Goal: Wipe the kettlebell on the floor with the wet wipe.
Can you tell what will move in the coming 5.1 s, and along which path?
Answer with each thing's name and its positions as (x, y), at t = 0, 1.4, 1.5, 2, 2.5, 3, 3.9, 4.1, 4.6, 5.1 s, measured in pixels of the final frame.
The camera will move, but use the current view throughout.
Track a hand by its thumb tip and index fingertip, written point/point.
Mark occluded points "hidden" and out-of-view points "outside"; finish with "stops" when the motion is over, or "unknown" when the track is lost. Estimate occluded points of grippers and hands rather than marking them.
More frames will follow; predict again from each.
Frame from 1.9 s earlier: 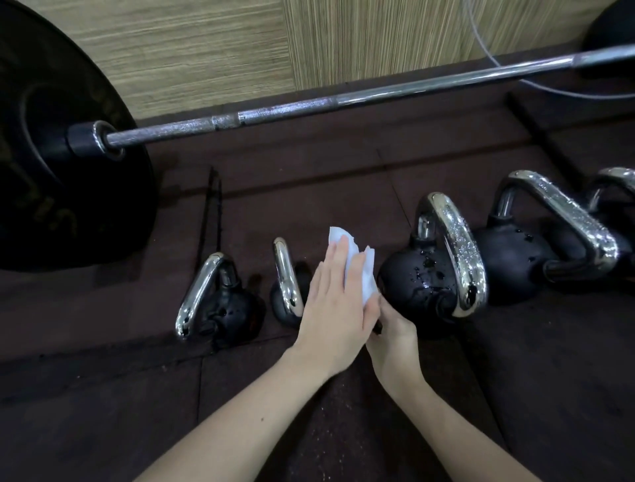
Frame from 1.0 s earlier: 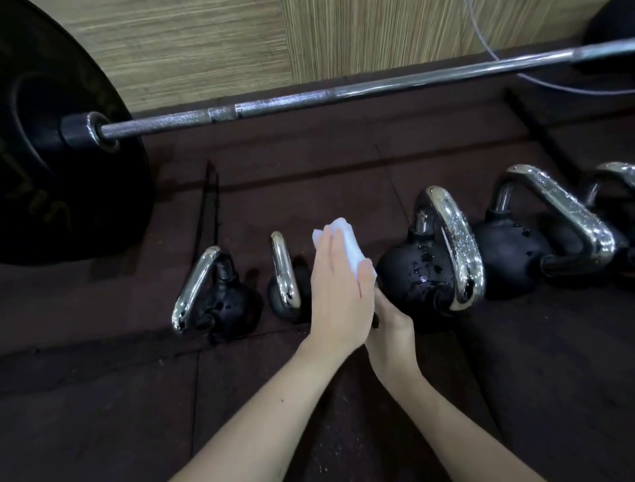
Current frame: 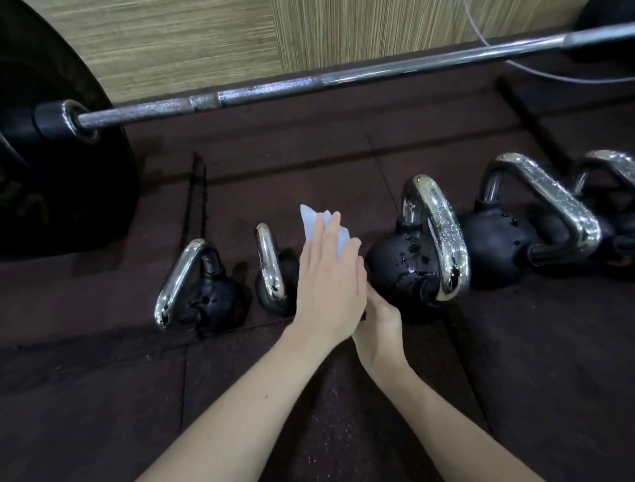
white wet wipe: (326, 231) (433, 202) (435, 199) (449, 218) (440, 204) (453, 251) (450, 252) (453, 236) (451, 224) (447, 210)
left hand: (355, 260)/(354, 248) (435, 167)/(435, 184) (436, 170)/(439, 184) (454, 249)/(457, 234) (460, 191)/(442, 207) (455, 294)/(459, 264) (455, 295)/(455, 267) (469, 260)/(458, 237) (469, 260)/(461, 238) (465, 202)/(452, 217)
right hand: (350, 305)/(348, 282) (412, 317)/(452, 245) (415, 314)/(453, 244) (423, 315)/(452, 243) (423, 314)/(453, 243) (421, 312)/(453, 247) (424, 309)/(448, 246) (422, 314)/(450, 245) stops

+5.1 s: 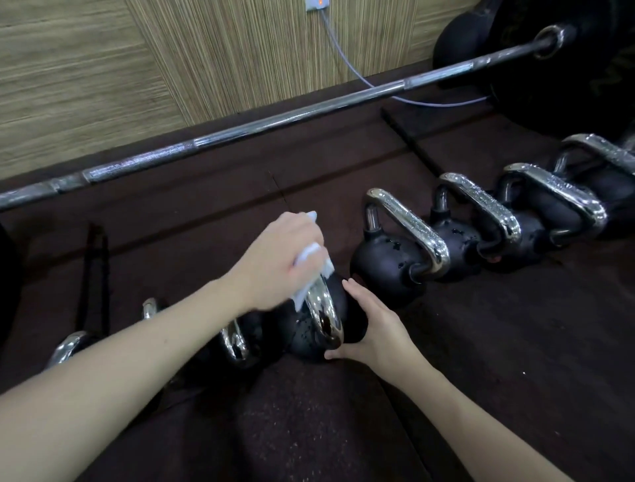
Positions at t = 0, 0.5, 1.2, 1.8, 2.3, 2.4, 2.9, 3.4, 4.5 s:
white wet wipe: (311, 260) (336, 298) (311, 235) (325, 336) (314, 235) (327, 262) (336, 288) (320, 254) (327, 264)
left hand: (325, 249)/(316, 266) (335, 341)/(336, 311) (310, 221)/(310, 232) (355, 293)/(323, 301) (307, 239)/(313, 242) (324, 281)/(326, 260) (342, 252)/(311, 266) (309, 270)/(322, 236) (321, 285)/(330, 266)

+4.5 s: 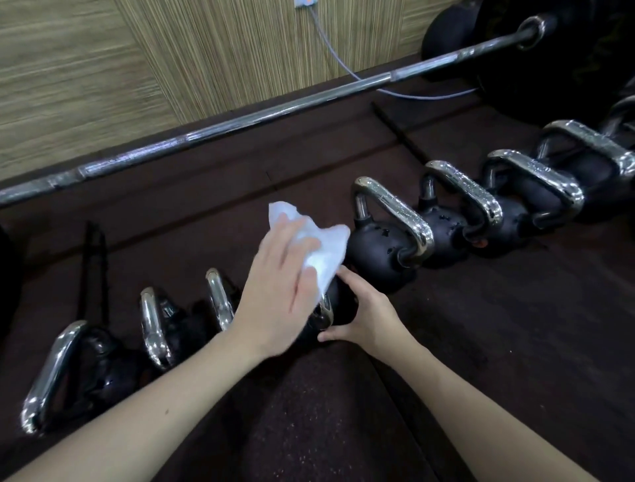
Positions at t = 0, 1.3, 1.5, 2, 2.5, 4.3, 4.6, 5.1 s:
white wet wipe: (316, 246) (364, 162) (389, 199) (421, 223) (393, 191) (434, 244) (387, 180) (402, 198)
left hand: (310, 266)/(318, 249) (353, 138)/(358, 155) (391, 170)/(375, 195) (425, 224)/(414, 221) (389, 185)/(392, 205) (426, 247)/(424, 243) (382, 180)/(389, 196) (410, 211)/(405, 215)
right hand: (317, 341)/(333, 267) (386, 276)/(417, 231) (385, 283)/(401, 251) (385, 277)/(404, 238) (385, 279)/(407, 234) (401, 279)/(403, 257) (385, 279)/(407, 234) (385, 278)/(409, 232)

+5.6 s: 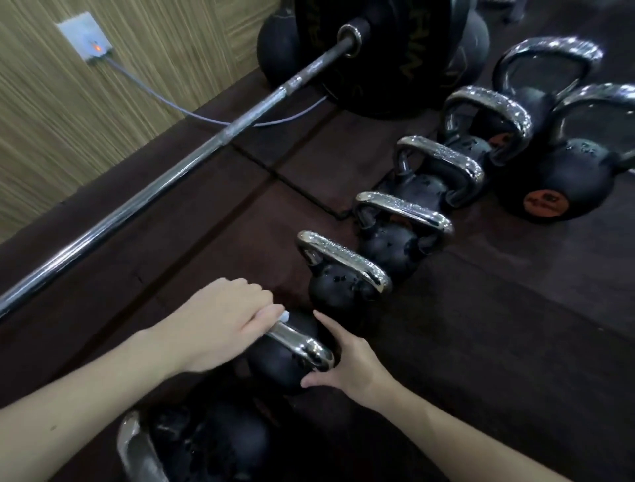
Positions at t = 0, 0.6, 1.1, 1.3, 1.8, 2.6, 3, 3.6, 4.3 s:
white wet wipe: (283, 316) (283, 316) (335, 368) (281, 320) (340, 369) (285, 235) (348, 250) (332, 237) (326, 234)
left hand: (280, 306)/(263, 324) (288, 316)/(280, 323) (337, 372)/(323, 358) (270, 307)/(262, 324) (330, 371)/(328, 344) (272, 219)/(278, 246) (357, 258)/(350, 254) (330, 230)/(338, 243) (327, 230)/(320, 245)
right hand: (303, 389)/(313, 312) (301, 388)/(317, 316) (307, 367)/(318, 317) (302, 385)/(318, 313) (317, 370)/(314, 326) (366, 323)/(380, 263) (351, 316)/(361, 266) stops

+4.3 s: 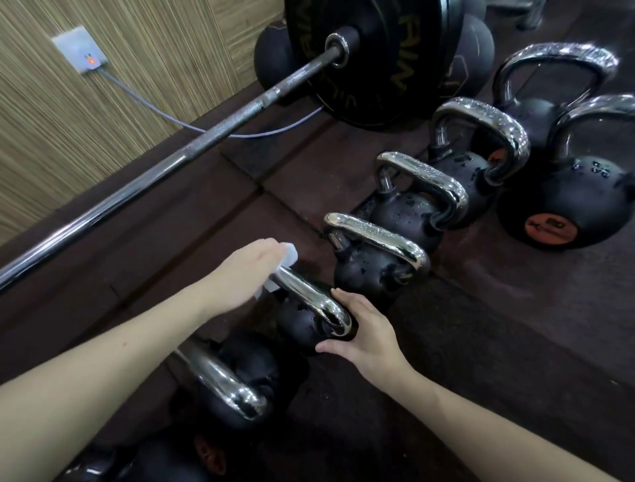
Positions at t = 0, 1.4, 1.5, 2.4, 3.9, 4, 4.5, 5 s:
white wet wipe: (282, 260) (278, 257) (278, 256) (285, 271) (304, 288) (287, 268) (325, 297) (305, 271)
right hand: (317, 348)/(333, 292) (319, 349)/(336, 293) (319, 350)/(334, 293) (318, 350)/(333, 292) (316, 349)/(331, 292) (315, 350)/(331, 291) (316, 348)/(332, 290) (344, 337)/(343, 296)

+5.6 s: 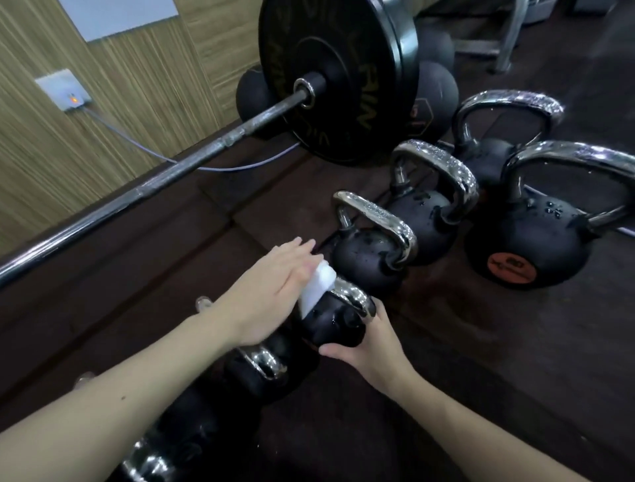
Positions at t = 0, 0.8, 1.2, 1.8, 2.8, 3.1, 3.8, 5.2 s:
white wet wipe: (316, 285) (355, 296) (311, 269) (369, 296) (346, 294) (338, 288) (317, 276) (290, 188)
left hand: (313, 260)/(327, 262) (362, 289)/(349, 282) (309, 254)/(302, 279) (385, 292)/(354, 291) (360, 321)/(336, 287) unknown
right hand: (322, 351)/(340, 296) (322, 345)/(345, 297) (322, 346)/(346, 293) (321, 342)/(339, 297) (322, 344)/(345, 294) (323, 346)/(347, 292) (322, 345)/(346, 293) (372, 307)/(410, 260)

